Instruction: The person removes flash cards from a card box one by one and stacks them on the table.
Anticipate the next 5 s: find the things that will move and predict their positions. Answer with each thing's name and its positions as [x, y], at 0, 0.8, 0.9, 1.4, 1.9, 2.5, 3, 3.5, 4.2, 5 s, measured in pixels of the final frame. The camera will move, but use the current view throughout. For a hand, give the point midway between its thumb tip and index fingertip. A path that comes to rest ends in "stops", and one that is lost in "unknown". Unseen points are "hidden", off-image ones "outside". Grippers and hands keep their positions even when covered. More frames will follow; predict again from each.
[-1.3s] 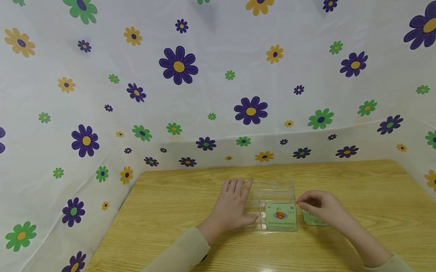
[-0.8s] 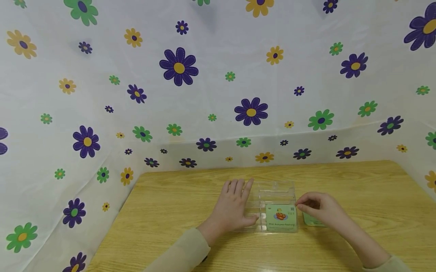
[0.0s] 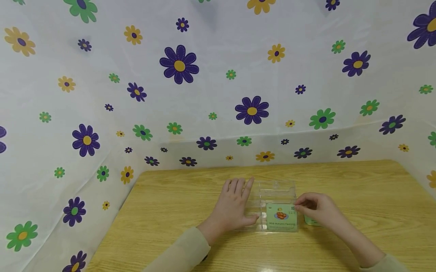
green Mid-Autumn Festival flash card: [282, 217] [282, 217] [282, 217] [281, 216] [282, 216] [282, 216] [282, 215] [282, 214] [283, 211] [284, 207]
right hand: [283, 203] [281, 203] [280, 203] [280, 203] [280, 203] [280, 202] [281, 200] [281, 199] [281, 196] [283, 193]

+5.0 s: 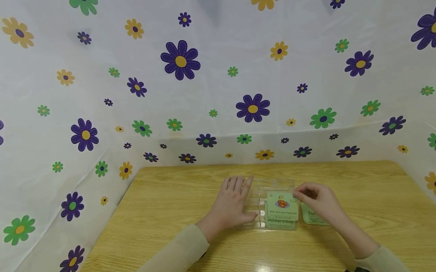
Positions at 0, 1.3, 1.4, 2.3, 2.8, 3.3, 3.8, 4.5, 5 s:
green Mid-Autumn Festival flash card: [283, 206] [295, 199] [295, 199] [303, 196] [306, 195] [311, 194] [313, 196] [316, 199] [316, 202]
right hand: [282, 191] [294, 184] [295, 183] [302, 180] [305, 179] [309, 179] [312, 181] [313, 185] [313, 187]

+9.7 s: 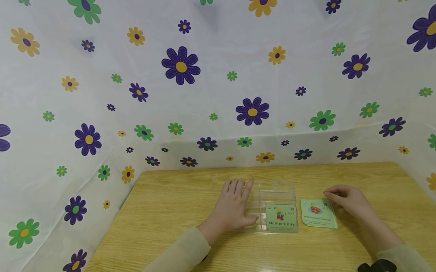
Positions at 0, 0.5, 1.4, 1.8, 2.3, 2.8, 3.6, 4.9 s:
right hand: [312, 189] [310, 189] [305, 188] [303, 189] [300, 189] [296, 191] [291, 195] [286, 201]

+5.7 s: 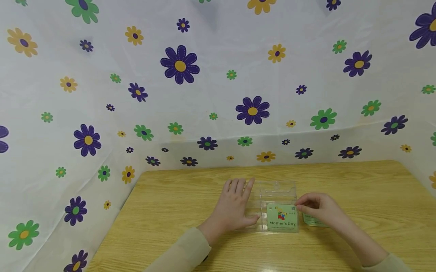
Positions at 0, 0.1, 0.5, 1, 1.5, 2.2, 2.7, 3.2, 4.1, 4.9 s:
green Mother's Day flash card: [282, 218] [282, 218] [282, 219] [281, 218] [282, 217] [282, 216] [283, 214] [283, 213] [283, 210] [289, 208]
right hand: [284, 203] [284, 203] [281, 206] [281, 206] [281, 204] [281, 201] [282, 199] [283, 198] [283, 196] [286, 193]

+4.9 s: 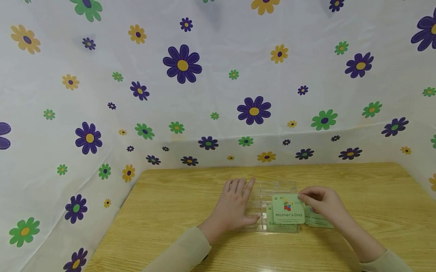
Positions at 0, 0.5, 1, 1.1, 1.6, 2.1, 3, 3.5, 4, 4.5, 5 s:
green Mother's Day flash card: [289, 209] [292, 207] [296, 205] [298, 205] [304, 203] [310, 202] [318, 200] [321, 202] [321, 204] [322, 206] [320, 208]
right hand: [286, 193] [289, 191] [294, 189] [295, 188] [301, 187] [306, 185] [315, 185] [317, 187] [318, 188] [319, 190] [316, 193]

